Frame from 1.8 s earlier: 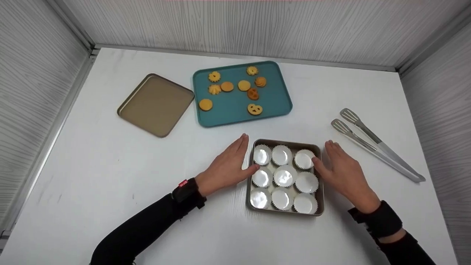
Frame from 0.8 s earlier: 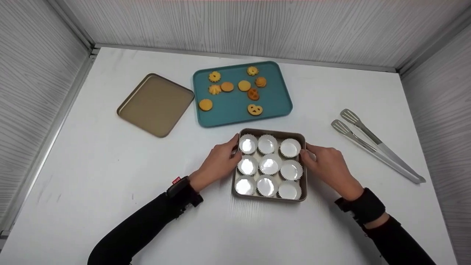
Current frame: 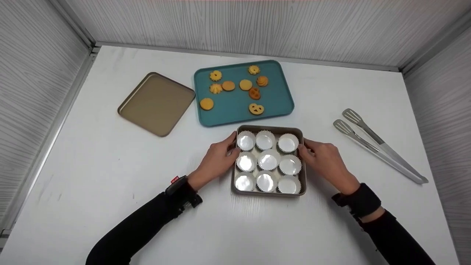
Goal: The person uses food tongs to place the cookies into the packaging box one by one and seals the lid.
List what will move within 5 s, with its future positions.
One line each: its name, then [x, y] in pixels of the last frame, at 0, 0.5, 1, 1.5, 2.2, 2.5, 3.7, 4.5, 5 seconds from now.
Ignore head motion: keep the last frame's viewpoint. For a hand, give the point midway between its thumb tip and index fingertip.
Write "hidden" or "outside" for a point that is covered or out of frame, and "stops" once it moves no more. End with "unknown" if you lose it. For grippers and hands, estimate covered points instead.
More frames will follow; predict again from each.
metal food tongs: [378, 146] [378, 146] [378, 146] [377, 145] [368, 135] [344, 126] [296, 114] [297, 114] [305, 116]
right hand: [297, 145] [315, 131] [367, 132] [374, 141] [363, 133] [340, 123] [292, 114] [292, 114] [299, 115]

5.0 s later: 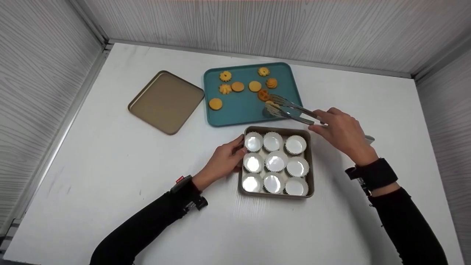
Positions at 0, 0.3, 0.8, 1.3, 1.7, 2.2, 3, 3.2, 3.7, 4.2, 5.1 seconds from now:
metal food tongs: [315, 120] [318, 125] [312, 140] [304, 145] [302, 145] [299, 146] [308, 133] [311, 127] [307, 115] [302, 112] [303, 110]
yellow pretzel-shaped cookie: [273, 107] [272, 109] [263, 129] [255, 137] [254, 138] [253, 140] [253, 145] stops
right hand: [308, 119] [311, 123] [305, 139] [297, 145] [294, 144] [292, 146] [303, 132] [307, 125] [305, 114] [297, 111] [296, 109]

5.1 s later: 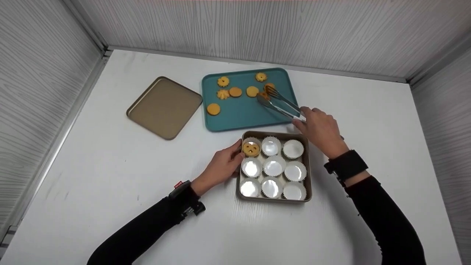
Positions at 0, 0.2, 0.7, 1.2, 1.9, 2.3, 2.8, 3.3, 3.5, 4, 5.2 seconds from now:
metal food tongs: [300, 115] [299, 115] [301, 117] [309, 120] [309, 122] [313, 123] [325, 132] [327, 154] [326, 158] [320, 158] [320, 158]
brown pretzel-shaped cookie: [263, 96] [263, 98] [266, 97] [274, 102] [275, 102] [277, 102] [285, 108] [275, 133] [273, 140] [271, 144] [271, 150]
right hand: [294, 114] [293, 115] [295, 119] [303, 121] [304, 122] [307, 125] [320, 134] [323, 153] [322, 158] [317, 159] [315, 158]

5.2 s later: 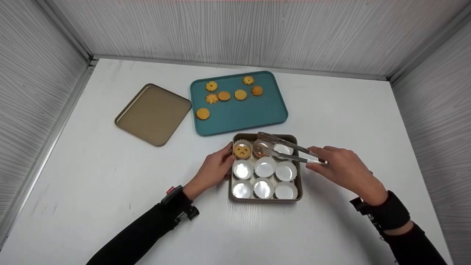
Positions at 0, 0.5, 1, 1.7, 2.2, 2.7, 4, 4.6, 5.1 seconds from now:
metal food tongs: [308, 156] [307, 122] [299, 105] [290, 104] [290, 105] [293, 106] [316, 131] [336, 148] [337, 154]
orange swirl cookie: [257, 91] [257, 91] [257, 91] [257, 91] [258, 89] [259, 88] [274, 109] [286, 126] [285, 138]
right hand: [304, 156] [304, 121] [295, 105] [286, 105] [285, 107] [287, 108] [312, 133] [331, 150] [333, 157]

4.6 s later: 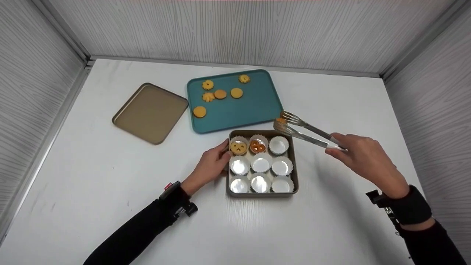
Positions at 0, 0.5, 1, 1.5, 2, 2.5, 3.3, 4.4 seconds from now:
square tin box with paper cups: [261, 163] [263, 157] [263, 152] stops
metal food tongs: [330, 142] [331, 148] [327, 145] [323, 144] [322, 144] [319, 140] [285, 103] [269, 103]
yellow pretzel-shaped cookie: [238, 148] [239, 143] [240, 138] stops
brown pretzel-shaped cookie: [258, 147] [257, 141] [258, 137] stops
orange swirl cookie: [281, 121] [281, 133] [280, 132] [278, 133] stops
left hand: [226, 141] [227, 136] [229, 131] stops
right hand: [325, 144] [327, 151] [323, 145] [318, 144] [318, 143] [314, 137] [283, 103] [266, 105]

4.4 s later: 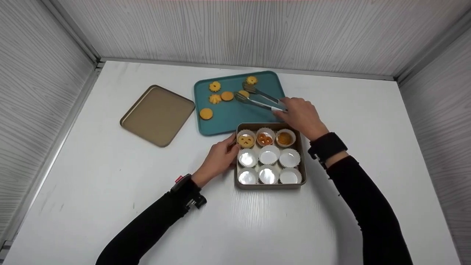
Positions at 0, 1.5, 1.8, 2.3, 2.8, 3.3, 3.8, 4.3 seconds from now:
metal food tongs: [277, 105] [296, 114] [298, 122] [302, 139] [301, 155] [299, 159] stops
round yellow cookie: [243, 95] [259, 92] [258, 101] [254, 120] [251, 146] [248, 156] stops
right hand: [274, 107] [295, 112] [296, 121] [299, 138] [299, 154] [297, 159] stops

